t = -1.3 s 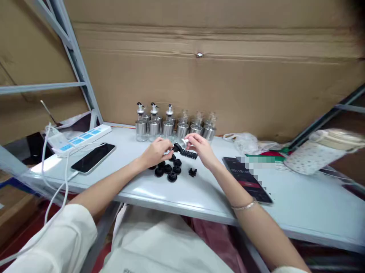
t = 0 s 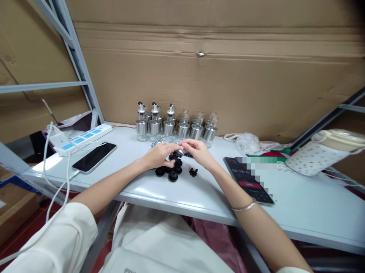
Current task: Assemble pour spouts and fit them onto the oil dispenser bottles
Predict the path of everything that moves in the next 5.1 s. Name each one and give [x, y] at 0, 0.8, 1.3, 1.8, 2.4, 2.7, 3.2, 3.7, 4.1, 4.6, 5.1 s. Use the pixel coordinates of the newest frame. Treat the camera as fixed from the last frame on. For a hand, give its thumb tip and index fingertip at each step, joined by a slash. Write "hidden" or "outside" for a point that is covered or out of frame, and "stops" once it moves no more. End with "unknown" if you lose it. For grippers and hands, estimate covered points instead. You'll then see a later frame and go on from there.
round black spout collar: [173, 155] [174, 155] [174, 155] [174, 145] [174, 144] [175, 146] [174, 148] [176, 146] [176, 148] [174, 152] [174, 153]
left hand: [172, 159]/[181, 151] [172, 158]/[179, 152] [172, 157]/[180, 152] [168, 148]/[174, 143] [173, 145]/[173, 142] [175, 148]/[175, 145] [175, 151]/[176, 144] [173, 150]/[173, 146] [175, 152]/[172, 151] [172, 157]/[166, 161] [171, 157]/[165, 160]
right hand: [182, 144]/[178, 147] [181, 145]/[179, 148] [180, 145]/[179, 148] [182, 142]/[181, 143] [180, 146]/[183, 146] [179, 147]/[184, 147] [176, 152]/[176, 147] [177, 150]/[178, 146] [177, 151]/[178, 146] [175, 156]/[175, 151] [177, 156]/[176, 151]

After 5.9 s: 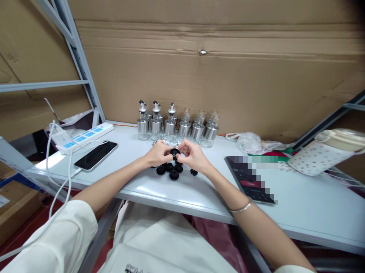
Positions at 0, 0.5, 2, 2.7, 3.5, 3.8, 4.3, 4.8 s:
silver pour spout: hidden [179, 139] [174, 150] [177, 146] [179, 149] [178, 148] [175, 151] [175, 150]
round black spout collar: [175, 152] [178, 144] [171, 152] hidden hidden hidden [171, 153] [170, 153]
small black spout lid: hidden hidden [188, 149] [181, 144] [182, 144] [181, 144] stops
left hand: [174, 155]/[168, 158] [177, 149]/[178, 141] [179, 154]/[178, 150] [178, 151]/[176, 150] [179, 155]/[178, 155] [180, 155]/[178, 154] [180, 160]/[180, 141] [179, 157]/[180, 138]
right hand: [178, 156]/[181, 152] [181, 148]/[183, 145] [189, 150]/[188, 151] [181, 145]/[184, 146] [182, 144]/[184, 144] [182, 147]/[182, 144] [181, 147]/[181, 144] [180, 149]/[178, 143]

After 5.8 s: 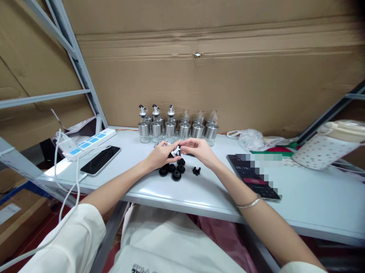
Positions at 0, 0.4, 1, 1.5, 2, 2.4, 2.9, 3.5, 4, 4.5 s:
right hand: [180, 149]/[181, 146] [180, 149]/[184, 146] [182, 146]/[182, 143] [182, 147]/[182, 145] [181, 149]/[182, 149] [180, 151]/[181, 149] [180, 152]/[183, 151] [181, 152]/[179, 151] [179, 156]/[175, 151] [179, 156]/[176, 151]

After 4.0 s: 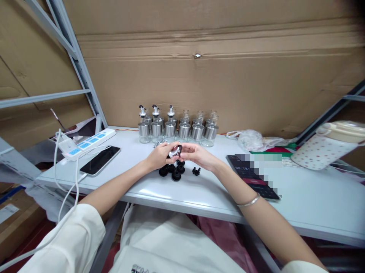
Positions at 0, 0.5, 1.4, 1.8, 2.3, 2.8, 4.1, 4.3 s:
silver pour spout: [175, 152] [175, 152] [174, 152] [174, 152] [173, 151] [181, 142] [213, 126] [208, 127]
round black spout collar: [170, 155] [170, 156] [169, 155] [169, 155] [169, 154] [178, 145] [208, 128] [204, 130]
small black spout lid: [180, 147] [180, 147] [179, 147] [178, 147] [178, 146] [187, 137] [223, 122] [216, 122]
glass bottle with steel sleeve: [184, 132] [184, 132] [184, 132] [184, 132] [184, 132] [184, 132] [193, 120] [175, 136]
left hand: [177, 156]/[180, 146] [178, 158]/[180, 146] [177, 158]/[179, 146] [178, 158]/[178, 146] [177, 156]/[178, 145] [175, 137]/[177, 126] [200, 115]/[198, 99] [181, 111]/[179, 105]
right hand: [179, 156]/[175, 152] [179, 156]/[176, 151] [179, 153]/[175, 151] [178, 153]/[175, 151] [177, 153]/[174, 150] [184, 142]/[183, 140] [216, 124]/[226, 117] [212, 124]/[218, 120]

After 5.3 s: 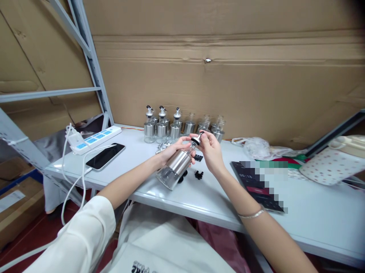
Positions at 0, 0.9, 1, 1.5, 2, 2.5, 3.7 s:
silver pour spout: [198, 138] [191, 134] [189, 132] [190, 135] [189, 135] [189, 136] [192, 137]
round black spout collar: [195, 142] [190, 137] [188, 135] [189, 137] [189, 137] [188, 138] [191, 141]
left hand: [192, 143]/[192, 141] [189, 139]/[190, 136] [187, 137]/[188, 133] [188, 139]/[188, 135] [187, 139]/[189, 134] [188, 138]/[188, 135] [190, 141]/[188, 138]
right hand: [203, 132]/[200, 133] [194, 138]/[196, 129] [190, 142]/[192, 133] [190, 143]/[193, 137] [190, 143]/[193, 138] [190, 144]/[193, 139] [192, 145]/[192, 130]

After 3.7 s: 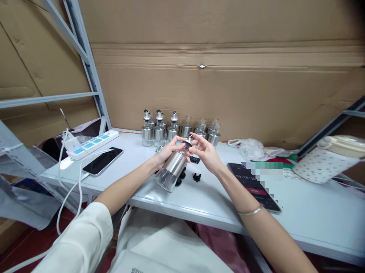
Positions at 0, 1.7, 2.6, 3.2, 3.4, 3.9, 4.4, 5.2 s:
silver pour spout: [189, 140] hidden [191, 120] stops
round black spout collar: [188, 144] hidden [190, 124] stops
small black spout lid: [191, 136] hidden [191, 115] stops
glass bottle with steel sleeve: [173, 166] hidden [187, 137] stops
silver pour spout: hidden [177, 154] [177, 154] [177, 154] [177, 154] [177, 154] [177, 154] [186, 160]
right hand: [189, 148]/[189, 133] [198, 137]/[200, 135] [183, 159]/[182, 156] [181, 160]/[180, 156] [181, 160]/[180, 156] [183, 155]/[180, 152] [189, 146]/[186, 146] [182, 161]/[182, 160]

